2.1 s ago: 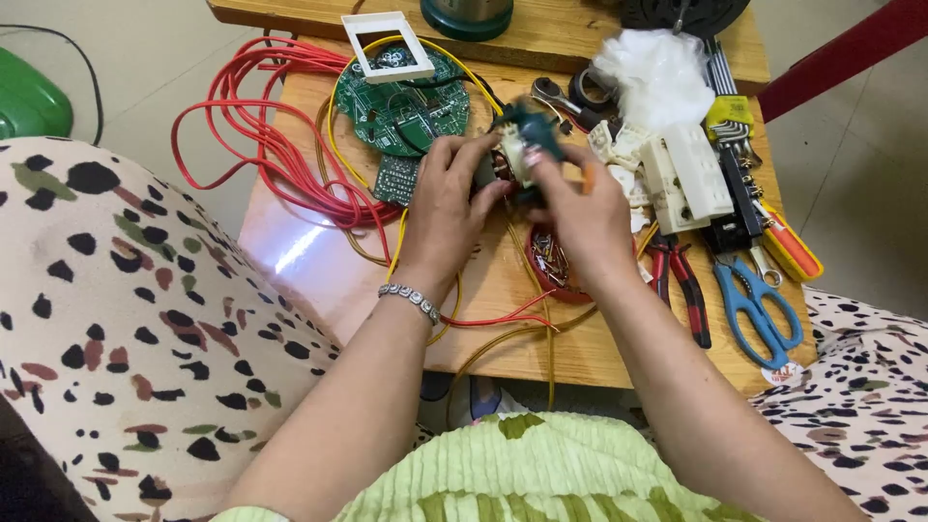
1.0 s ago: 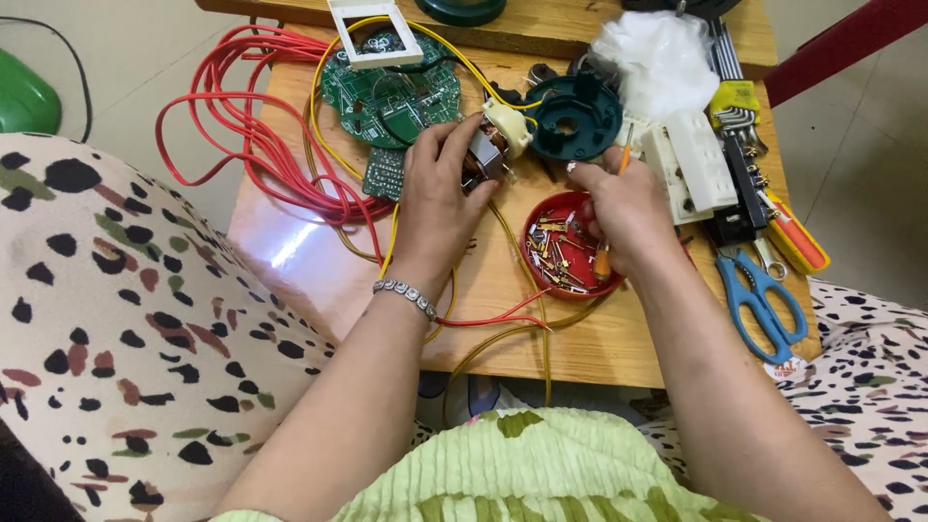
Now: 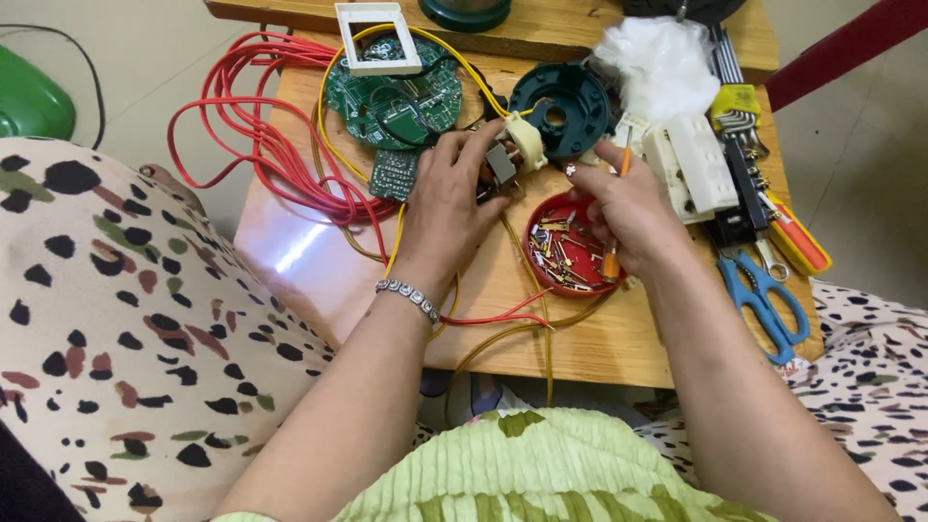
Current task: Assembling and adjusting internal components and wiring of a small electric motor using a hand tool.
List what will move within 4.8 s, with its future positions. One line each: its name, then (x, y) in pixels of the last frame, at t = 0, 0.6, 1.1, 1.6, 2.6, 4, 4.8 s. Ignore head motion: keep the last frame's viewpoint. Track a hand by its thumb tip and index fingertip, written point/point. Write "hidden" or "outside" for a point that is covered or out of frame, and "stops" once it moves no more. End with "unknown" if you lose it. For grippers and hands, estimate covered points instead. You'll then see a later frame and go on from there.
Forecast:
small electric motor with cream plastic end: (508, 154) (491, 132) (522, 145) (500, 122) (555, 194) (605, 178) (508, 148)
orange tester screwdriver: (619, 206) (602, 222) (600, 209) (628, 229) (606, 232) (650, 229) (595, 223)
left hand: (506, 205)/(501, 118) (510, 163)/(467, 116) (535, 175)/(494, 123) (506, 148)/(473, 117) (546, 166)/(542, 152) (563, 231)/(553, 200) (504, 133)/(491, 157)
right hand: (571, 174)/(601, 152) (554, 189)/(551, 174) (564, 179)/(564, 168) (576, 214)/(571, 219) (575, 158)/(576, 165) (650, 134)/(635, 156) (559, 178)/(571, 159)

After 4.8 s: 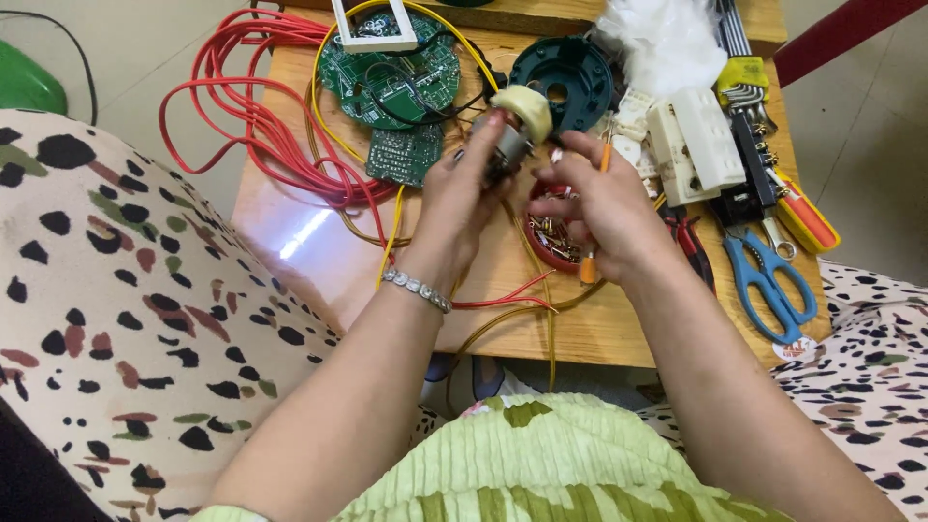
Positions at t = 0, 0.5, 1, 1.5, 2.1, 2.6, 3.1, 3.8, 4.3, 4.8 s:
small electric motor with cream plastic end: (508, 130) (486, 126) (490, 125) (489, 124) (506, 118) (492, 114) (526, 153) (543, 132) (524, 138) (484, 141)
orange tester screwdriver: (597, 207) (609, 200) (570, 190) (561, 182) (560, 198) (562, 182) (587, 167) (581, 193) (557, 197) (546, 180)
left hand: (503, 114)/(490, 141) (448, 107)/(494, 144) (470, 107)/(486, 140) (488, 112)/(496, 129) (530, 150)/(488, 105) (515, 150)/(472, 105) (525, 184)/(525, 117) (509, 161)/(488, 79) (489, 116)/(526, 126) (419, 102)/(493, 129)
right hand: (559, 161)/(573, 142) (572, 177)/(585, 147) (561, 192)/(569, 143) (553, 170)/(554, 147) (559, 183)/(542, 167) (560, 176)/(550, 165) (591, 137)/(574, 153) (574, 135)/(556, 141) (549, 147)/(529, 163) (550, 179)/(533, 177)

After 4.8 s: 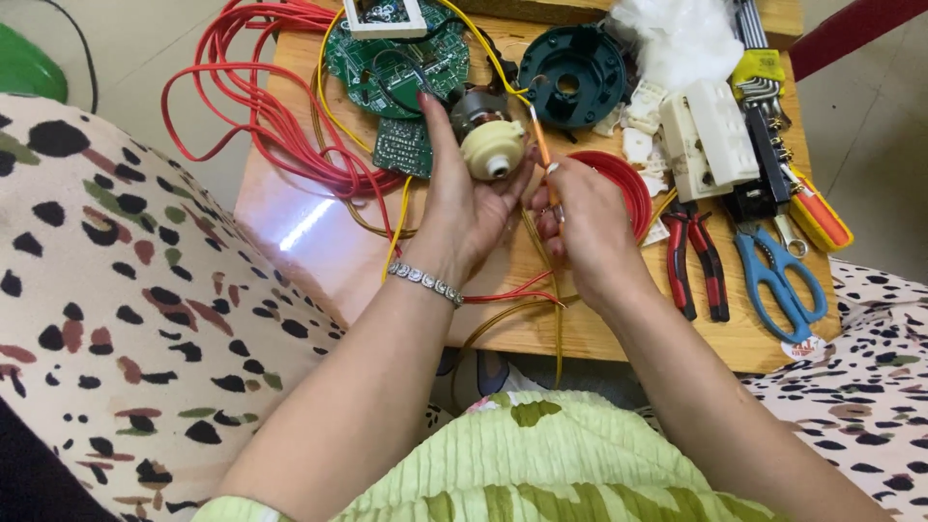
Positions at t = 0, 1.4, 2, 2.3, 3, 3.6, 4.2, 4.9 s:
orange tester screwdriver: (548, 174) (547, 201) (547, 208) (539, 202) (542, 207) stops
left hand: (420, 93)/(494, 122) (467, 107)/(495, 112) (470, 110)/(496, 116) (473, 109)/(488, 109) (483, 104)/(486, 115) stops
right hand: (553, 173)/(535, 170) (560, 203)/(535, 177) (558, 203)/(538, 172) (545, 203)/(529, 169) (535, 209)/(539, 180) (535, 209)/(541, 177) (560, 196)/(540, 185) (555, 193)/(544, 177)

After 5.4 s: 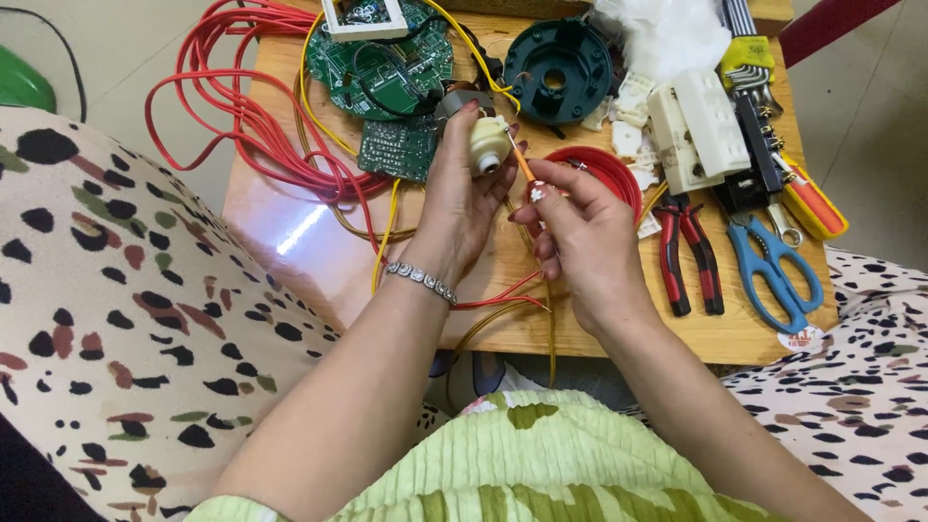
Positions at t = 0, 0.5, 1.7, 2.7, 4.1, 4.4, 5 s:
orange tester screwdriver: (539, 203) (542, 206) (539, 213) (543, 214) (553, 218) (548, 210) (582, 195)
left hand: (475, 102)/(477, 113) (474, 103)/(476, 118) (479, 104)/(479, 121) (480, 103)/(478, 122) (481, 104)/(487, 127) (494, 104)/(486, 125) (459, 110)/(485, 131)
right hand: (539, 193)/(533, 166) (531, 203)/(534, 175) (523, 203)/(522, 180) (524, 209)/(531, 171) (539, 205)/(525, 185) (526, 198)/(526, 172) (558, 201)/(548, 187)

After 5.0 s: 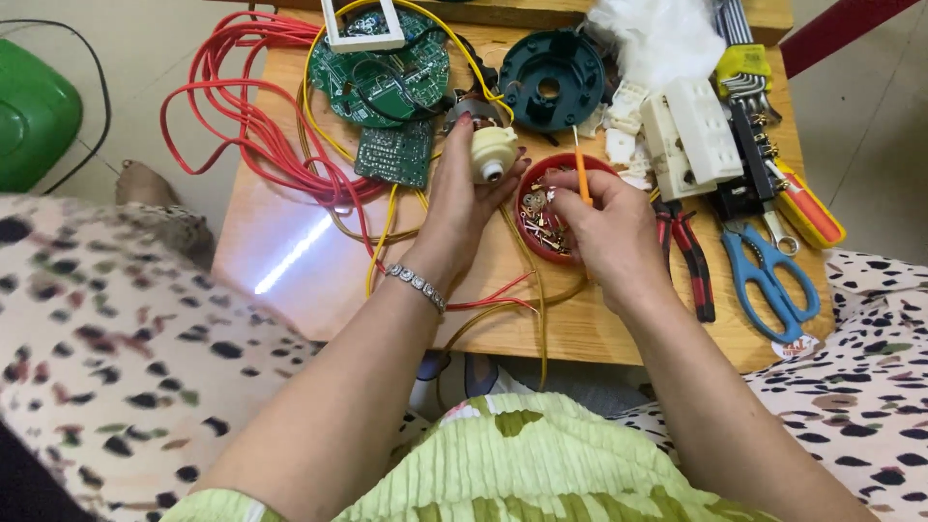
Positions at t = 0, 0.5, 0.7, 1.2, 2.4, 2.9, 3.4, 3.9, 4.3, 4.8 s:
small electric motor with cream plastic end: (484, 138) (492, 135) (487, 129) (476, 127) (493, 123) stops
orange tester screwdriver: (586, 196) (628, 183) (640, 200) (621, 199) (576, 204) stops
left hand: (464, 110)/(491, 131) (479, 111)/(502, 125) (460, 104)/(492, 117) (471, 102)/(477, 123) (533, 117)/(460, 105) (537, 117)/(463, 105) (530, 113)/(458, 107) (534, 111)/(460, 107) stops
right hand: (561, 201)/(552, 187) (608, 182)/(608, 146) (623, 196)/(624, 166) (594, 199)/(595, 192) (589, 196)/(573, 181) (589, 194)/(569, 184) (587, 193)/(569, 186) (586, 194)/(568, 188) (585, 198)/(568, 189) (585, 192)/(571, 182)

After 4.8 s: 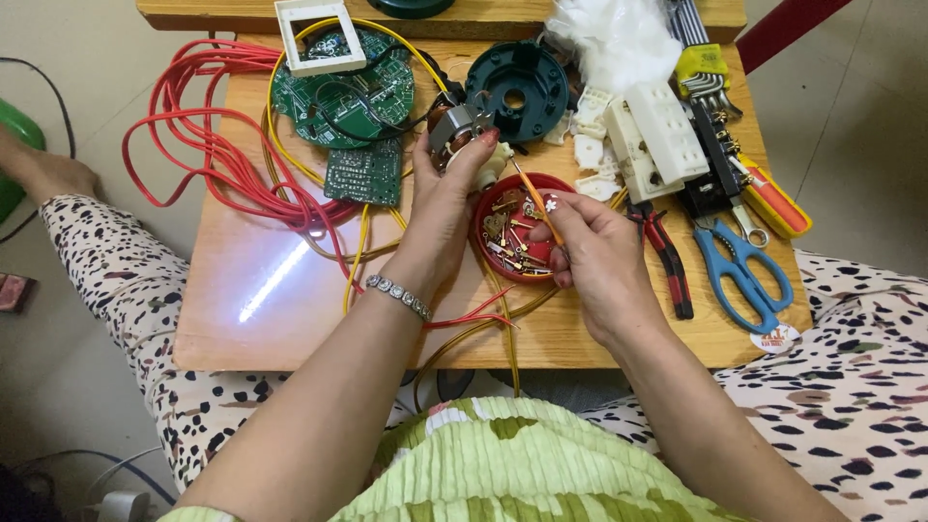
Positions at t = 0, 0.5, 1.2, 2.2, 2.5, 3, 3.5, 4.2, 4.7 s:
small electric motor with cream plastic end: (464, 139) (463, 142) (451, 127) (461, 117) (461, 128) (449, 138) stops
orange tester screwdriver: (548, 220) (546, 218) (536, 199) (553, 227) (538, 230) (532, 230) (538, 233) (536, 230) (538, 238)
left hand: (502, 133)/(433, 131) (506, 135)/(434, 128) (469, 135)/(432, 114) (494, 127)/(428, 97) (490, 132)/(424, 114) (495, 132)/(413, 119) (488, 132)/(409, 119) (487, 140)/(409, 124) (492, 141)/(410, 120)
right hand: (554, 206)/(542, 197) (554, 208)/(540, 195) (543, 199)/(524, 185) (554, 206)/(522, 213) (542, 217)/(512, 215) (523, 210)/(513, 224) (529, 213)/(519, 216) (535, 223)/(529, 197) (533, 214)/(517, 216)

